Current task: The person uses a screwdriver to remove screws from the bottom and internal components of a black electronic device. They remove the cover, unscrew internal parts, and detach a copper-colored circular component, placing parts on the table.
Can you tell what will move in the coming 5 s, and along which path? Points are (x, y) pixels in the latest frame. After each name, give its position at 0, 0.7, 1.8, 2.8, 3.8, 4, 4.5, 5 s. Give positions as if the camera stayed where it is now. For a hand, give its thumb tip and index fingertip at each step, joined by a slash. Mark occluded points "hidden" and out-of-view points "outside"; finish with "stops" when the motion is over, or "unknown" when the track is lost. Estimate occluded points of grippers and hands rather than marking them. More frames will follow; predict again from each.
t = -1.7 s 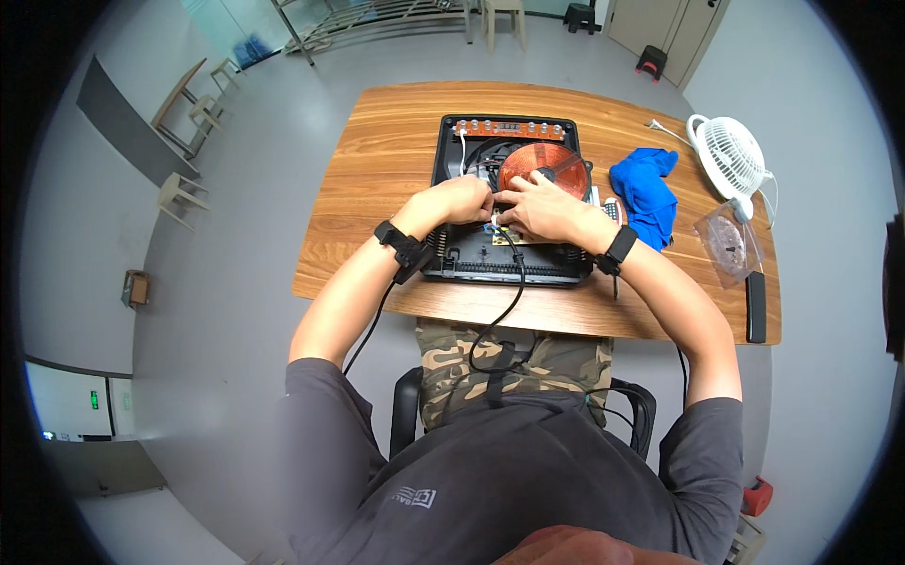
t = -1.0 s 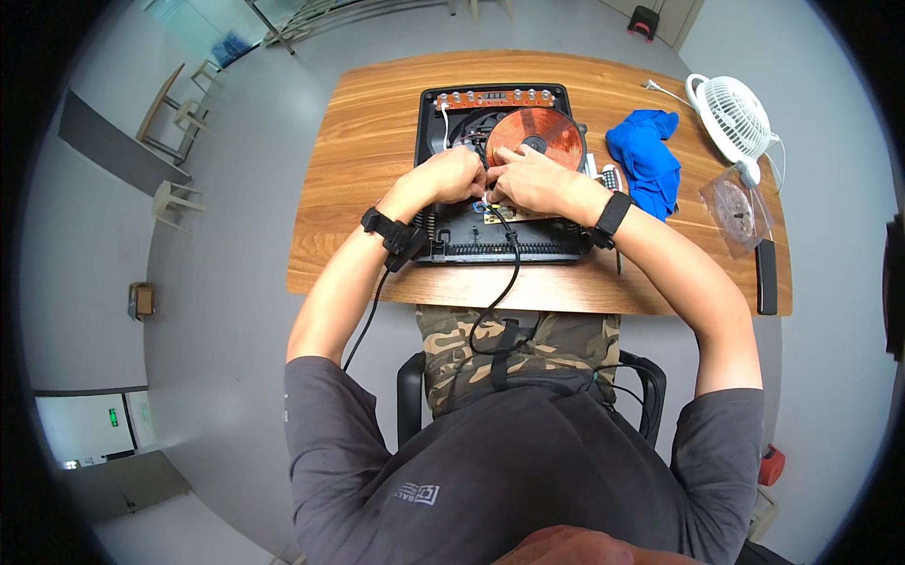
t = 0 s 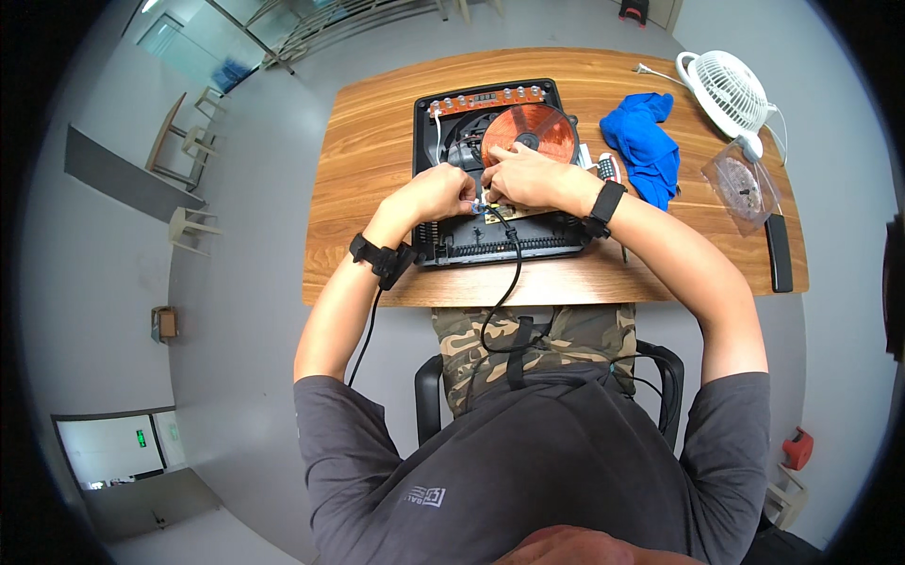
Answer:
round copper induction coil: (527, 140) (527, 140) (522, 144) (527, 144) (538, 115) (507, 107) (327, 139) (345, 149)
yellow circuit board with power cord: (518, 210) (518, 210) (530, 200) (532, 199) (533, 200) (488, 207) (317, 229) (337, 209)
left hand: (468, 211)/(463, 201) (465, 191)/(458, 185) (477, 232)/(491, 193) (511, 203)/(502, 202) (492, 196)/(503, 174) (443, 205)/(466, 166) (307, 241)/(312, 199) (322, 219)/(335, 194)
right hand: (507, 203)/(497, 200) (500, 200)/(501, 201) (556, 110)/(566, 105) (566, 112)/(567, 122) (594, 99)/(585, 100) (578, 88)/(567, 90) (384, 98)/(379, 106) (377, 123)/(381, 126)

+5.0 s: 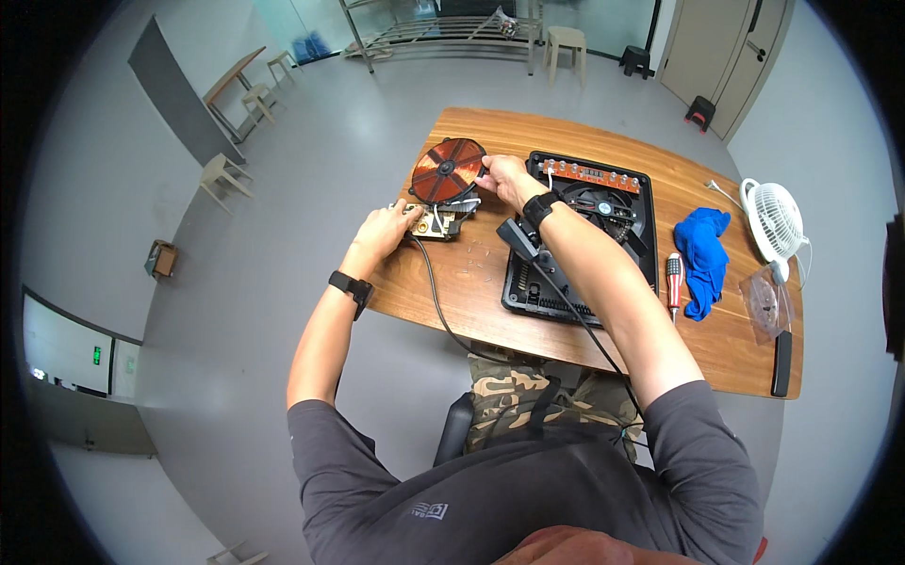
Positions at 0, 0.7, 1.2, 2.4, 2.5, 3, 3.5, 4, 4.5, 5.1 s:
round copper induction coil: (447, 168) (448, 181) (440, 185) (451, 180) stops
red-handled screwdriver: (674, 288) (674, 288) (674, 288) (674, 288) (672, 292) (684, 277) (686, 174) (662, 184) stops
left hand: (398, 225)/(420, 206) (405, 225)/(425, 217) (400, 234)/(419, 215) (483, 203)/(494, 188) (521, 207)/(533, 192) (575, 211)/(586, 198) stops
right hand: (482, 156)/(481, 160) (487, 176)/(485, 174) (467, 173)/(467, 175) (659, 263)/(679, 256) (658, 264)/(676, 259) (677, 244)/(689, 249) (669, 146)/(687, 143) (645, 158)/(663, 150) (644, 157)/(664, 151) (647, 164)/(660, 155)

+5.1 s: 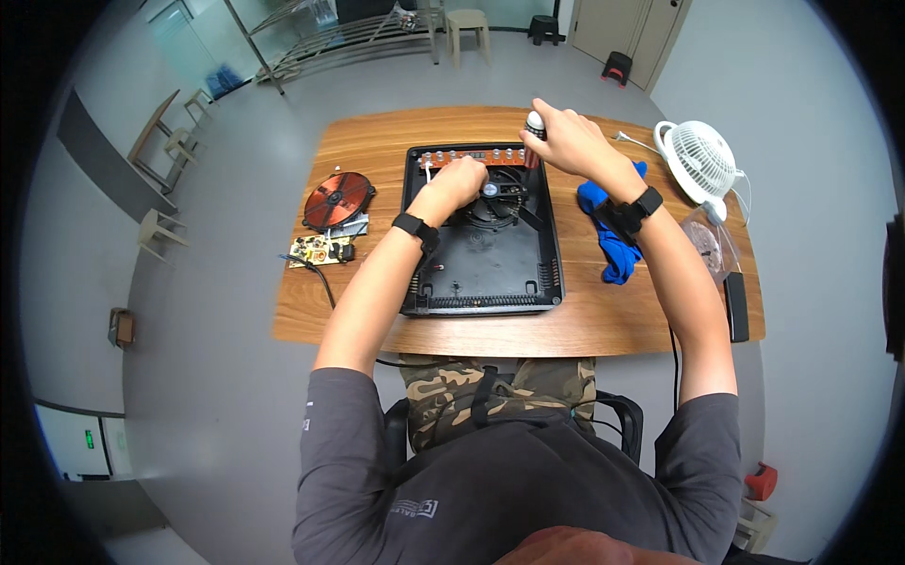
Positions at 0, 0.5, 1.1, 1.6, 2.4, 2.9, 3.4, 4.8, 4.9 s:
right hand: (523, 133)/(540, 119) (515, 119)/(540, 119) (521, 126)/(529, 121) (519, 128)/(523, 122) (505, 125)/(526, 117) (507, 130)/(521, 123) (517, 118)/(534, 117) (522, 133)/(537, 115) (522, 134)/(537, 115)

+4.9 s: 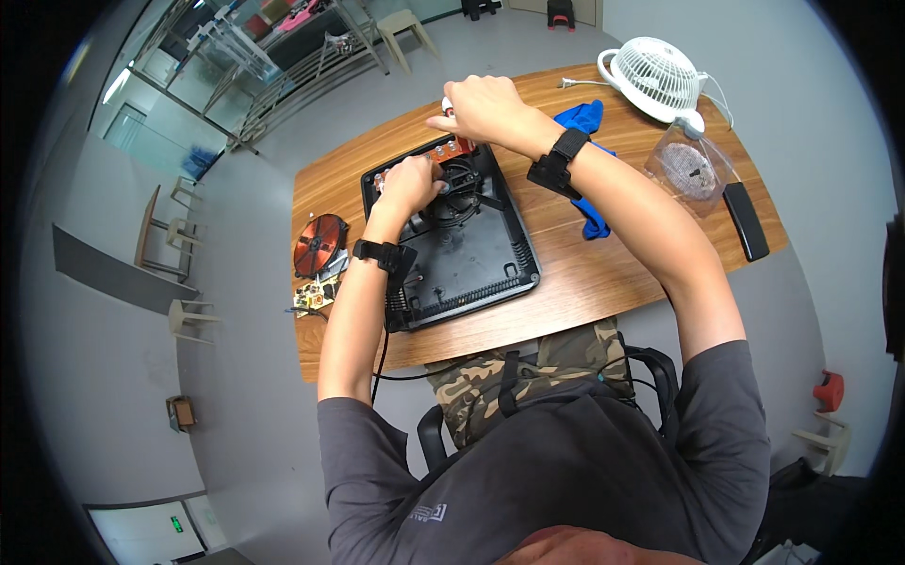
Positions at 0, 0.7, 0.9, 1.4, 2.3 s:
red-handled screwdriver: (462, 141) (464, 138) (470, 134) (434, 125) (401, 168)
left hand: (442, 188)/(438, 180) (473, 177)/(470, 168) (476, 175)/(472, 165) (414, 189)/(414, 185) (377, 272)/(376, 266)
right hand: (448, 125)/(458, 100) (443, 126)/(465, 101) (447, 118)/(473, 101) (414, 99)/(445, 87) (377, 153)/(404, 132)

